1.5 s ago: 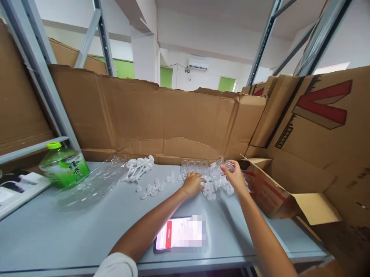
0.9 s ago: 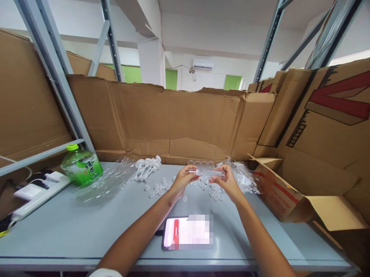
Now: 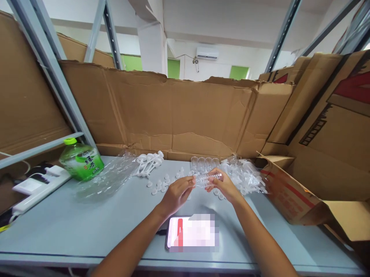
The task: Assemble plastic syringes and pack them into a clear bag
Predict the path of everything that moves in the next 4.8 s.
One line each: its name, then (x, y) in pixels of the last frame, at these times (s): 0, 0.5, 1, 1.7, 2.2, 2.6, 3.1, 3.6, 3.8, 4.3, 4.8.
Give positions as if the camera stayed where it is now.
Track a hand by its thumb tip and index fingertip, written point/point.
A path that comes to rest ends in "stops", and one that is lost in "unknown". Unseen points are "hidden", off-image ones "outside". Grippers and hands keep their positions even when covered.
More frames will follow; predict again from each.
clear ribbed syringe barrel: (207, 179) (204, 185) (205, 186) (204, 186) (204, 184) (201, 186) (203, 189) (204, 182) (210, 180) (214, 180) (209, 181)
white syringe plunger with cap: hidden hidden hidden hidden hidden hidden hidden hidden hidden (149, 166) (188, 173)
translucent syringe nozzle: (193, 181) (191, 189) (191, 189) (189, 187) (189, 185) (187, 190) (194, 196) (198, 198) (204, 197) (211, 196) hidden
left hand: (193, 189)/(196, 187) (194, 192)/(193, 192) (193, 191)/(191, 189) (193, 186)/(191, 187) (192, 184)/(191, 187) (198, 192)/(189, 189) (197, 196)/(193, 201) (199, 192)/(198, 191) (167, 163)/(167, 162) (150, 160)/(148, 161) (173, 171)/(175, 175)
right hand: (209, 178)/(210, 176) (206, 182)/(208, 183) (208, 181)/(208, 183) (207, 181)/(208, 184) (208, 180)/(208, 183) (206, 180)/(207, 183) (207, 180)/(208, 185) (207, 182)/(206, 176) (211, 180)/(212, 176) (211, 180)/(214, 174) (209, 186)/(207, 174)

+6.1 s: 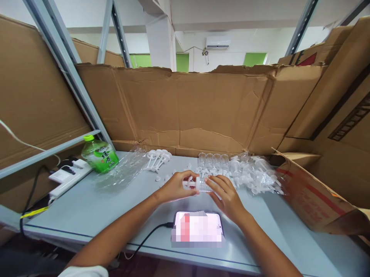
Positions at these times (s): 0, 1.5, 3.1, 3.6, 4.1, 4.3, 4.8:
clear ribbed syringe barrel: (207, 185) (215, 180) (221, 180) (240, 171) (243, 154) (222, 160) (211, 177)
white syringe plunger with cap: (192, 184) (212, 165) (232, 164) (264, 151) (294, 140) (249, 138) (235, 168)
clear plastic bag: hidden (126, 168) hidden (191, 167) (199, 178) (201, 181) (202, 180)
translucent syringe nozzle: hidden (217, 198) (211, 203) (216, 193) (210, 167) (203, 179) hidden
left hand: (198, 193)/(199, 180) (120, 176)/(118, 176) (190, 183)/(200, 170) (194, 153)/(196, 143) (205, 157)/(208, 157) (207, 157)/(212, 156) (197, 148)/(204, 148)
right hand: (212, 191)/(205, 180) (214, 183)/(215, 172) (230, 176)/(220, 172) (251, 174)/(269, 144) (243, 166)/(310, 122) (225, 169)/(253, 128) (222, 169)/(220, 148)

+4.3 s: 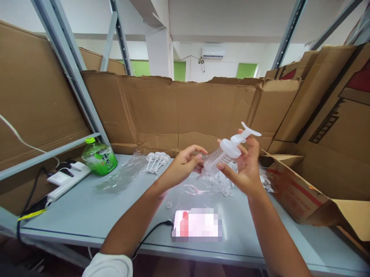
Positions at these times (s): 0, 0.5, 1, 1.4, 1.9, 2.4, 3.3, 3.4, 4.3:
clear ribbed syringe barrel: (217, 158) (208, 173) (201, 178) (202, 175) (200, 185) (211, 178) (221, 185) (221, 186) (227, 205)
white syringe plunger with cap: (238, 138) (228, 164) (211, 170) (211, 167) (207, 178) (220, 171) (222, 172) (222, 173) (216, 189)
clear plastic bag: (199, 177) (200, 177) (198, 177) (202, 172) (201, 175) (215, 166) (221, 169) (221, 170) (222, 197)
translucent syringe nozzle: (202, 174) hidden hidden hidden hidden hidden (219, 202) (219, 203) (244, 225)
small translucent syringe tip: hidden hidden hidden hidden hidden hidden (171, 179) (171, 179) (194, 166)
left hand: (204, 155)/(208, 155) (196, 149)/(202, 148) (201, 149)/(209, 148) (200, 150)/(207, 145) (201, 146)/(206, 139) (194, 138)/(193, 127) (168, 180)/(167, 181) (169, 182)/(168, 182) (197, 169)/(196, 168)
right hand: (219, 164)/(241, 131) (217, 166)/(215, 148) (203, 185)/(200, 167) (210, 184)/(211, 165) (218, 198)/(231, 148) (214, 180)/(217, 165) (222, 176)/(221, 170) (222, 177)/(220, 171) (221, 199)/(212, 188)

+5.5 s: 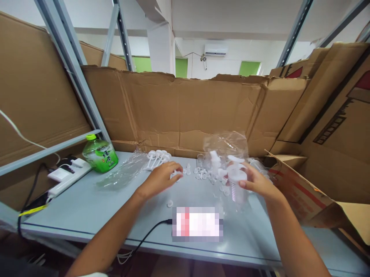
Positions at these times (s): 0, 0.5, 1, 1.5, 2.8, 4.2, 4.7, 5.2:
clear ribbed syringe barrel: (237, 189) (234, 187) (229, 185) (229, 193) (229, 197) (222, 206) (209, 195) (210, 195)
white syringe plunger with cap: (236, 167) (228, 170) (223, 173) (222, 180) (225, 178) (212, 189) (208, 178) (208, 180)
clear plastic bag: (229, 163) (222, 170) (218, 173) (219, 184) (221, 182) (216, 203) (205, 189) (204, 193)
bunch of small translucent tips: (176, 175) (176, 175) (179, 177) (182, 160) hidden hidden hidden hidden
left hand: (182, 173)/(182, 173) (177, 188)/(172, 179) (184, 182)/(180, 176) (185, 160)/(183, 163) (181, 163)/(182, 159) (192, 169)/(196, 167) (199, 172)/(203, 170) (198, 167)/(202, 167)
right hand: (235, 182)/(227, 164) (229, 183)/(224, 166) (225, 186)/(221, 170) (223, 192)/(217, 176) (232, 188)/(217, 173) (216, 197)/(207, 189) (213, 181)/(208, 173) (210, 171)/(209, 170)

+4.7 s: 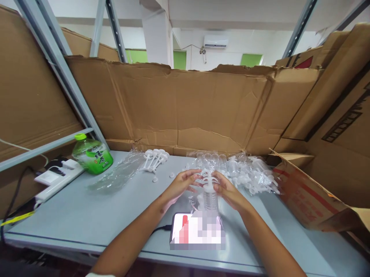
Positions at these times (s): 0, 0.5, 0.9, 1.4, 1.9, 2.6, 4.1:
clear ribbed syringe barrel: (210, 200) (211, 200) (209, 201) (206, 200) (207, 202) (205, 193) (206, 173)
white syringe plunger with cap: (208, 181) (208, 183) (208, 185) (205, 186) (207, 188) (205, 178) (206, 157)
clear plastic bag: (205, 194) (204, 197) (203, 199) (200, 200) (201, 200) (202, 191) (202, 170)
left hand: (198, 176)/(203, 172) (198, 170)/(202, 169) (194, 173)/(198, 171) (188, 176)/(194, 175) (189, 178)/(189, 184) (195, 179)/(200, 180) (189, 158)/(195, 156)
right hand: (214, 185)/(209, 176) (210, 173)/(209, 172) (214, 174)/(212, 172) (217, 179)/(211, 174) (220, 179)/(213, 180) (219, 176)/(220, 165) (214, 178)/(216, 161)

